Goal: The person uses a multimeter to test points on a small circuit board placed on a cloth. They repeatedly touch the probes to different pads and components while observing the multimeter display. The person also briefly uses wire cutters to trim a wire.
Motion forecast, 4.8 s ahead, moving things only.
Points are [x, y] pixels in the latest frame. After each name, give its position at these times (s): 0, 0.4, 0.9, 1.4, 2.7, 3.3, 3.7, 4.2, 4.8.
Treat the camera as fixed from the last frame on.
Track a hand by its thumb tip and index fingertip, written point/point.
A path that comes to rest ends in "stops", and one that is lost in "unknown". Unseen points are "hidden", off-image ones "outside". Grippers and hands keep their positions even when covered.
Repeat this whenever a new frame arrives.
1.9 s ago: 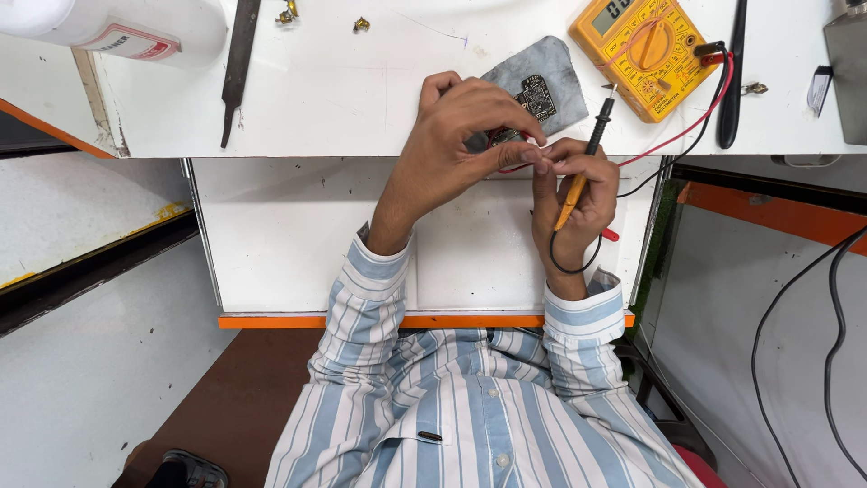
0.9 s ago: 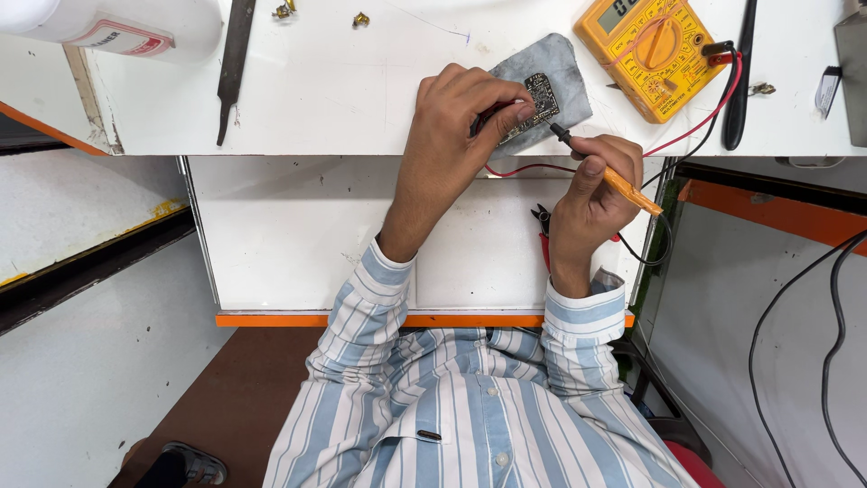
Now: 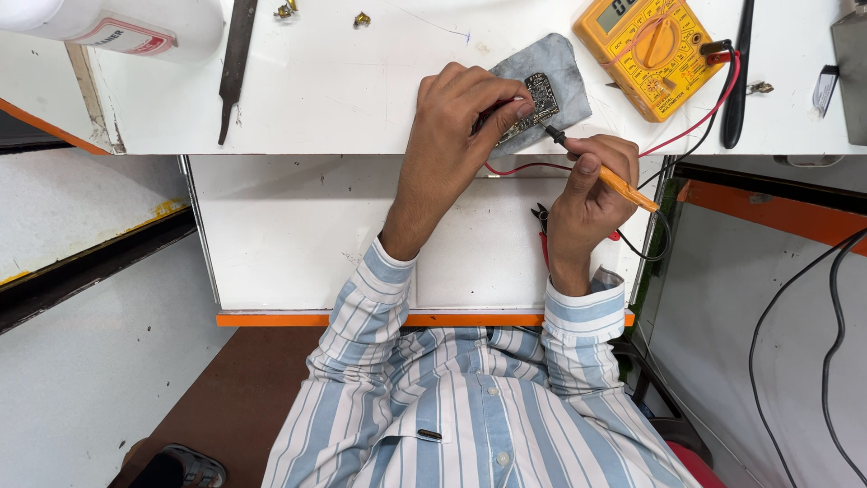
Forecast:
orange multimeter probe with black tip: [601, 171] [597, 171] [594, 179] [692, 162] [696, 28] [699, 38] [695, 41] [706, 56] [624, 170]
red multimeter probe: [485, 115] [485, 115] [484, 119] [491, 107] [501, 96] [500, 97] [499, 95] [499, 96] [490, 108]
right hand: [589, 154]/[573, 143] [584, 153]/[571, 144] [575, 157]/[567, 151] [675, 120]/[679, 114] [642, 43]/[674, 24] [641, 35]/[675, 38] [636, 29]/[667, 38] [664, 46]/[683, 35] [610, 161]/[597, 141]

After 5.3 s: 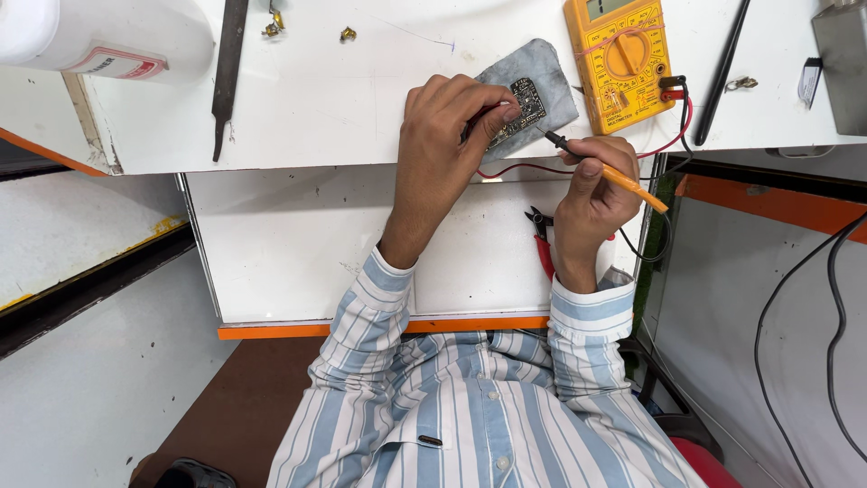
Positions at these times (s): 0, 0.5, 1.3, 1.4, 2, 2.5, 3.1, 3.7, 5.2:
orange multimeter probe with black tip: [606, 171] [593, 169] [588, 171] [588, 170] [586, 172] [585, 171] [586, 173] [576, 162] [575, 163]
right hand: [588, 159]/[576, 144] [570, 154]/[562, 143] [565, 152]/[559, 142] [564, 152]/[559, 142] [562, 152]/[560, 144] [561, 153]/[559, 143] [564, 154]/[562, 144] [551, 141]/[557, 127] [551, 141]/[555, 130]

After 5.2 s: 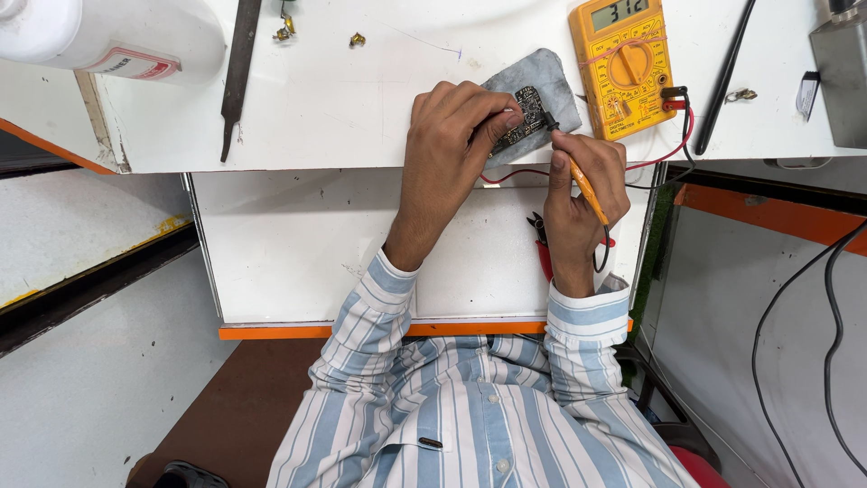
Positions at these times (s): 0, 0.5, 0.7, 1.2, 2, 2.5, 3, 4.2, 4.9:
orange multimeter probe with black tip: [576, 171] [577, 170] [577, 169] [576, 170] [701, 165] [684, 64] [677, 62] [666, 63] [706, 77]
right hand: [553, 149]/[557, 138] [554, 147]/[558, 137] [555, 149]/[558, 138] [554, 148]/[557, 137] [679, 135]/[686, 125] [629, 72]/[650, 52] [625, 66]/[639, 61] [633, 60]/[634, 64] [670, 61]/[677, 52]

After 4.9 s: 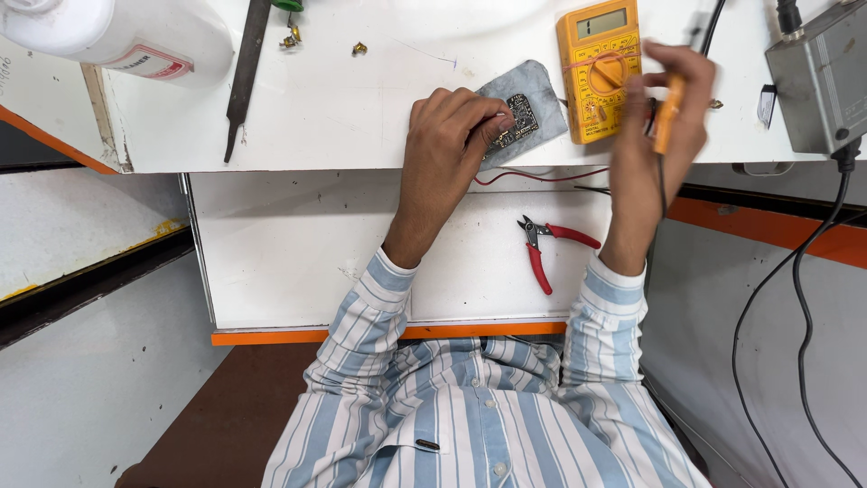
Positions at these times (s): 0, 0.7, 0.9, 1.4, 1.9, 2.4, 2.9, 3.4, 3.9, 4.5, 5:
orange multimeter probe with black tip: [676, 89] [576, 177] [564, 172] [565, 173] [564, 173] [566, 174] [616, 205] [653, 86] [657, 81] [653, 82] [629, 190]
right hand: [644, 75]/[650, 67] [560, 162]/[555, 145] [544, 157]/[547, 139] [545, 156]/[546, 139] [544, 154]/[545, 140] [546, 157]/[545, 141] [604, 164]/[601, 150] [597, 77]/[635, 64] [597, 66]/[635, 60] [595, 65]/[633, 55] [623, 178]/[612, 148]

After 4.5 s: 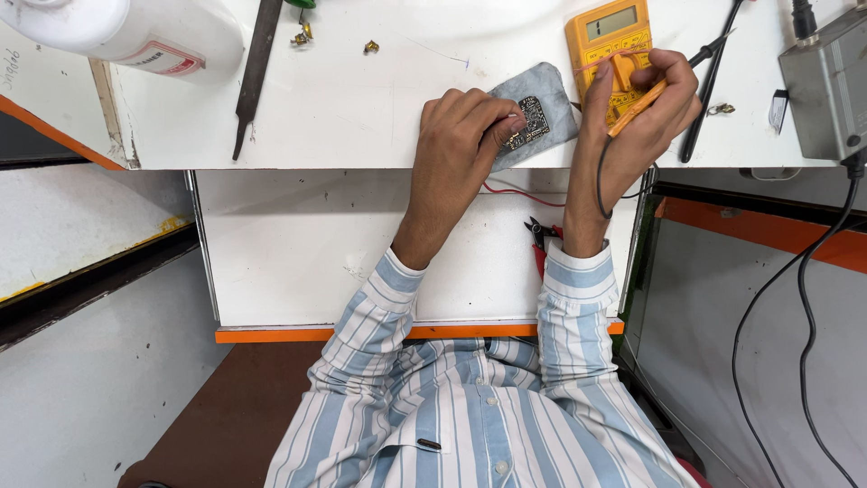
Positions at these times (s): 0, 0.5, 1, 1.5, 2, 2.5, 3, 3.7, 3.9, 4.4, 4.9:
orange multimeter probe with black tip: [662, 84] [637, 192] [587, 183] [582, 183] [580, 184] [580, 188] [582, 190] [597, 155] [588, 151] [570, 159] [566, 160]
red multimeter probe: [492, 126] [486, 127] [482, 127] [483, 128] [482, 129] [482, 131] [484, 131] [506, 99] [501, 93] [484, 101] [483, 100]
left hand: [522, 124]/[515, 116] [519, 124]/[510, 116] [518, 126]/[508, 117] [520, 129]/[510, 118] [517, 131]/[509, 119] [514, 132]/[508, 121] [517, 129]/[509, 121] [542, 93]/[529, 89] [531, 87]/[521, 88] [514, 97]/[505, 97] [517, 99]/[504, 95]
right hand: [604, 66]/[643, 57] [631, 180]/[620, 151] [571, 170]/[556, 156] [564, 169]/[553, 158] [561, 169]/[552, 158] [559, 170]/[550, 161] [562, 171]/[553, 161] [581, 138]/[570, 133] [571, 131]/[562, 125] [554, 138]/[546, 132] [549, 139]/[541, 132]

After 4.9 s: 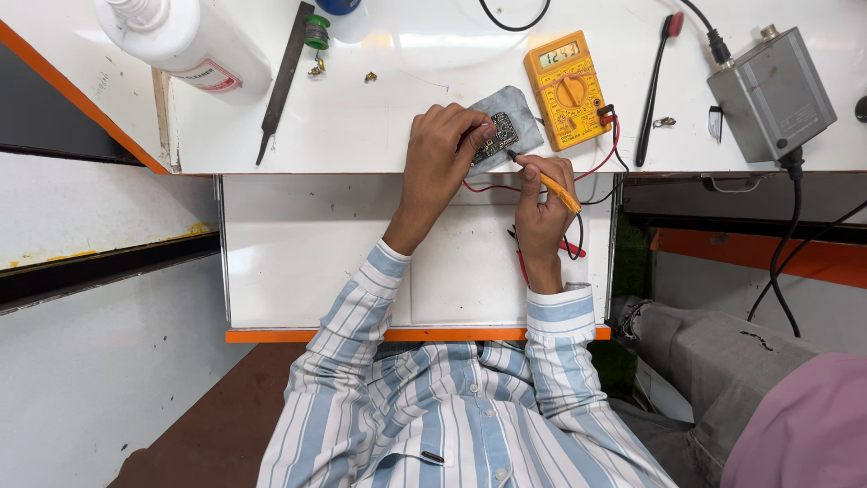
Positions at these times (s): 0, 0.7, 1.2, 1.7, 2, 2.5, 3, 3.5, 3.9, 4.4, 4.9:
orange multimeter probe with black tip: [545, 179] [547, 183] [547, 185] [562, 188] [560, 188] [563, 196] [565, 201] [564, 200] [560, 205] [552, 206] [550, 208]
red multimeter probe: [469, 130] [470, 134] [471, 136] [464, 135] [458, 129] [459, 128] [484, 123] stops
left hand: [497, 127]/[487, 126] [497, 133]/[488, 131] [497, 135]/[489, 131] [496, 131]/[487, 129] [489, 124]/[482, 118] [486, 129]/[483, 124] [507, 121]/[498, 116] [510, 121]/[499, 115] [513, 125]/[502, 117] stops
right hand: [527, 160]/[521, 157] [529, 165]/[524, 161] [529, 167]/[523, 163] [548, 173]/[538, 163] [545, 174]/[542, 158] [551, 184]/[546, 168] [553, 189]/[548, 173] [552, 188]/[548, 174] [544, 187]/[537, 178] [535, 186]/[529, 181] [533, 186]/[528, 181]

